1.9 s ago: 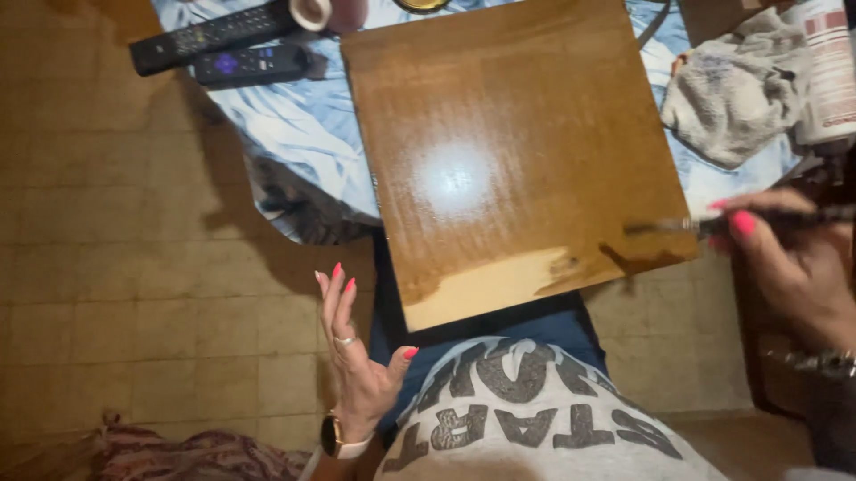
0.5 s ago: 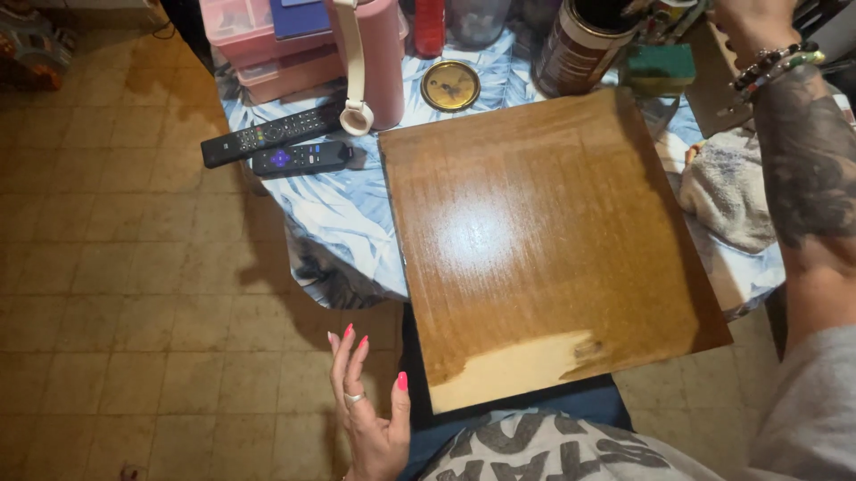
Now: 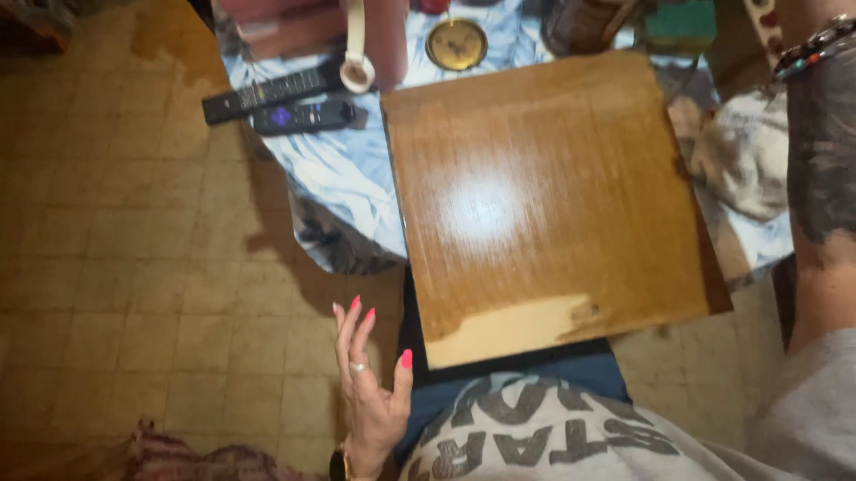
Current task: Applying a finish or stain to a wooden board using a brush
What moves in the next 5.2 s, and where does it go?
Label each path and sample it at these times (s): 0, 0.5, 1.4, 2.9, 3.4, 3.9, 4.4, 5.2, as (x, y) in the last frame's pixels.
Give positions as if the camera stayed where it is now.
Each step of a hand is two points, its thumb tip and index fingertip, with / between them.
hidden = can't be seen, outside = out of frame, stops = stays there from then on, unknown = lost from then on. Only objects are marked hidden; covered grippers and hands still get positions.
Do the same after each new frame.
long black paintbrush: hidden hidden (621, 349) (566, 371) (571, 380) (567, 392) (699, 365) (553, 417)
left hand: (402, 353)/(370, 312) (428, 388)/(375, 341) (438, 406)/(374, 352) (443, 403)/(384, 343) (440, 401)/(385, 342) (441, 400)/(387, 343) (434, 397)/(380, 346) (421, 403)/(362, 349)

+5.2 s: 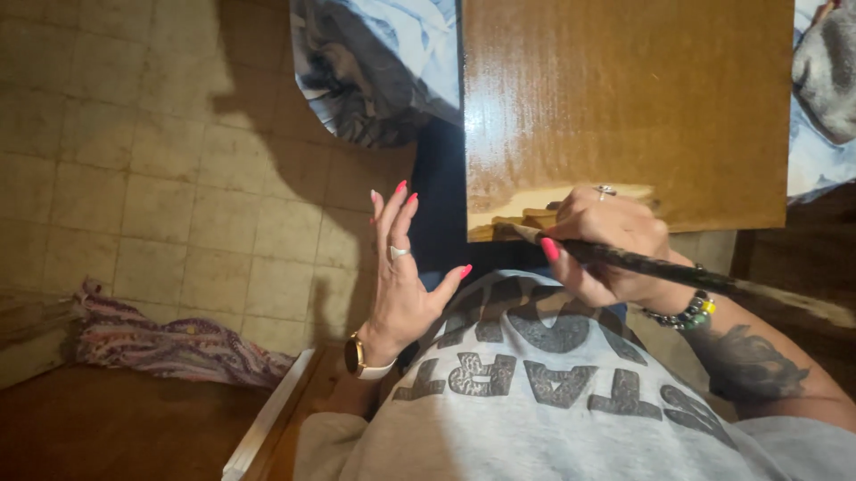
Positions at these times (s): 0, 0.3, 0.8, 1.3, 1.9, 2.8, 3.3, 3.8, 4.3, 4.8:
long black paintbrush: (682, 275) (664, 261) (796, 259) (811, 275) (643, 305) (642, 248) (639, 240) (597, 249) (589, 204) (757, 211)
left hand: (467, 269)/(416, 196) (474, 271)/(428, 195) (485, 266)/(440, 195) (479, 267)/(431, 197) (465, 274)/(415, 200) (471, 276)/(427, 199) (472, 275)/(429, 198) (455, 275)/(404, 206) (448, 271)/(393, 204) (459, 279)/(416, 206)
right hand: (548, 248)/(555, 248) (545, 246)/(548, 244) (717, 238)/(725, 244) (723, 236)/(731, 244) (540, 264)/(547, 265) (524, 234)/(533, 230) (526, 224)/(534, 223) (510, 236)/(499, 210) (530, 227)/(529, 219) (709, 197)/(719, 207)

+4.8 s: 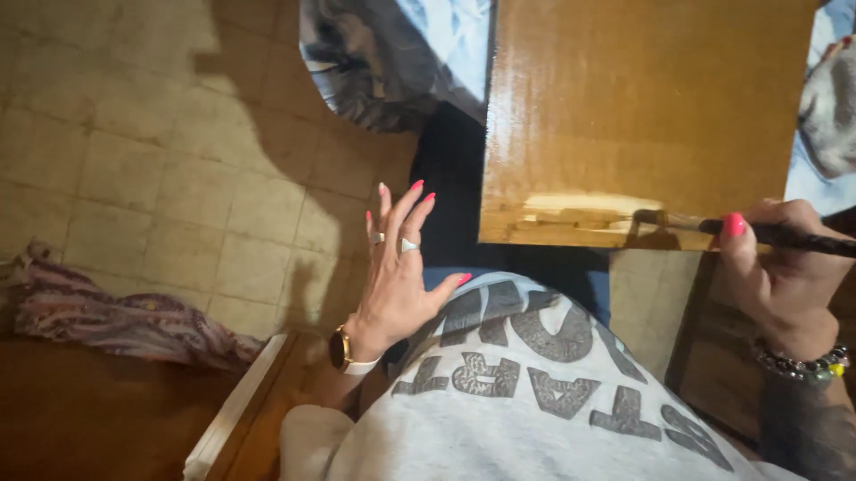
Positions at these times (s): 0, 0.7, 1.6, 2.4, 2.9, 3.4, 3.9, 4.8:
long black paintbrush: (776, 235) (741, 220) (831, 220) (728, 140) (670, 120) (648, 192) (667, 192) (730, 223)
left hand: (466, 277)/(431, 197) (467, 272)/(434, 192) (482, 246)/(498, 174) (527, 287)/(510, 218) (517, 298)/(474, 245) (513, 304)/(468, 251) (483, 325)/(447, 280) (497, 337)/(465, 289)
right hand: (729, 217)/(737, 228) (675, 210)/(679, 215) (766, 198)/(773, 209) (669, 198)/(684, 193) (626, 199)/(631, 183) (604, 238)/(605, 215) (623, 245)/(623, 223) (658, 263)/(643, 248)

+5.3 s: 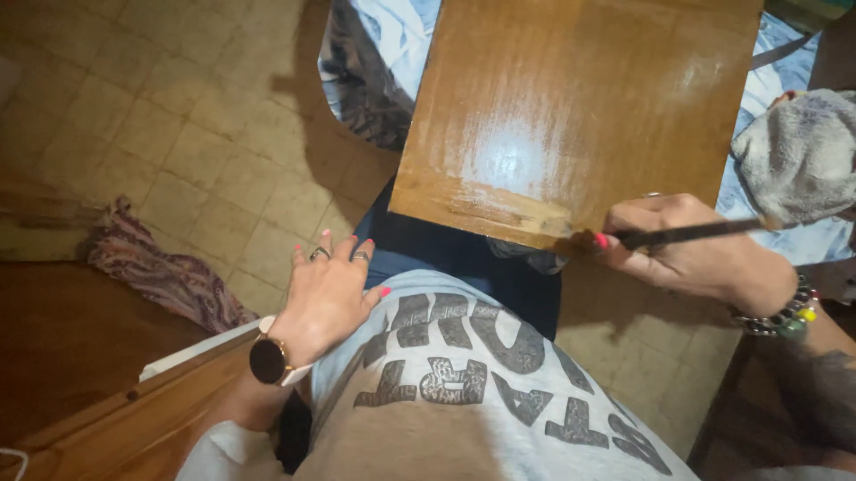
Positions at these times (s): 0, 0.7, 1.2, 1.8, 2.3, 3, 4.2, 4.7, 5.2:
long black paintbrush: (675, 234) (696, 230) (675, 223) (645, 224) (582, 205) (556, 187) (628, 187) (559, 167) (609, 170)
left hand: (381, 290)/(366, 242) (414, 239)/(398, 172) (414, 254)/(397, 185) (416, 268)/(400, 194) (423, 271)/(406, 200) (418, 276)/(399, 200) (414, 279)/(396, 203) stops
right hand: (597, 242)/(621, 247) (614, 236)/(636, 243) (616, 239)/(645, 245) (594, 240)/(604, 240) (554, 212)/(549, 220) (523, 204)/(524, 202) (598, 221)/(639, 229) (529, 190)/(523, 188) (567, 218)/(599, 221)

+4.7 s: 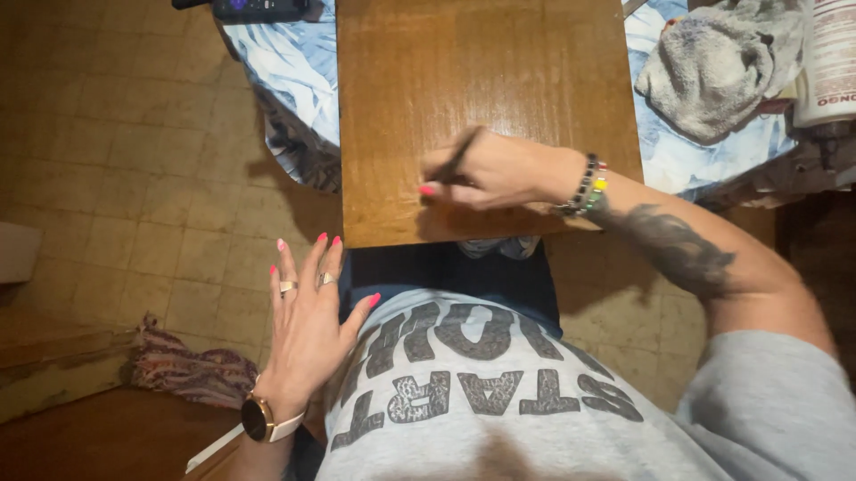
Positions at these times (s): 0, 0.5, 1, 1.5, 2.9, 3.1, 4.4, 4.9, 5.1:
long black paintbrush: (452, 160) (494, 148) (460, 156) (449, 169) (422, 153) (357, 164) (460, 156) (455, 166) (351, 191)
left hand: (374, 303)/(336, 242) (377, 304)/(338, 243) (370, 304)/(331, 243) (372, 305)/(333, 245) (371, 306)/(332, 245) (366, 306)/(326, 247) (366, 311)/(330, 254) (360, 312)/(324, 256) (357, 319)/(322, 268)
right hand: (429, 188)/(432, 188) (472, 201)/(509, 194) (442, 196)/(453, 193) (432, 202)/(444, 199) (432, 199)/(462, 182) (352, 207)/(375, 191) (443, 204)/(445, 197) (449, 216)/(460, 209) (341, 228)/(355, 218)

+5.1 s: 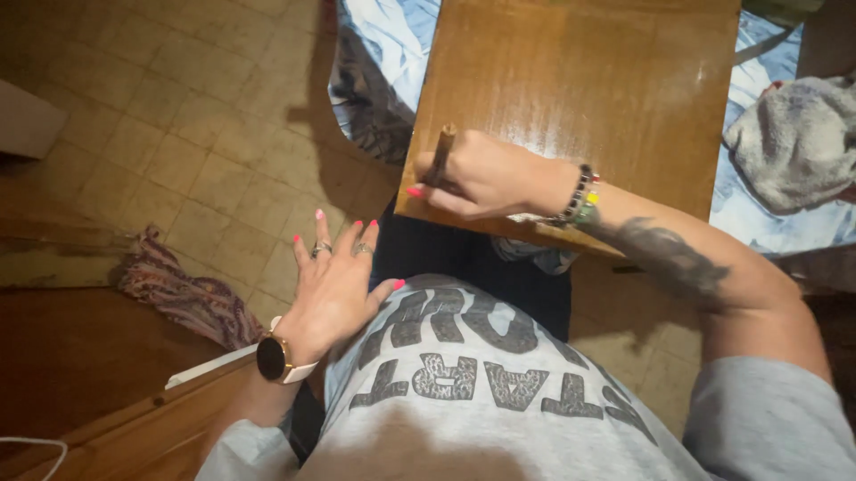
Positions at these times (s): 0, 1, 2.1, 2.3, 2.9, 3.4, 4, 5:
long black paintbrush: (439, 158) (606, 228) (656, 248) (653, 233) (745, 306) (603, 290) (590, 308) (661, 278)
left hand: (394, 286)/(372, 226) (441, 208)/(453, 175) (424, 193)/(427, 150) (416, 187)/(419, 144) (388, 113)/(396, 84) (375, 91)/(383, 70) (371, 88)/(378, 69) (378, 84)/(384, 65)
right hand: (418, 191)/(432, 185) (563, 230)/(565, 232) (590, 237)/(586, 239) (576, 230)/(570, 229) (695, 259)/(702, 251) (548, 241)/(551, 233) (592, 250)/(604, 243) (622, 237)/(628, 234)

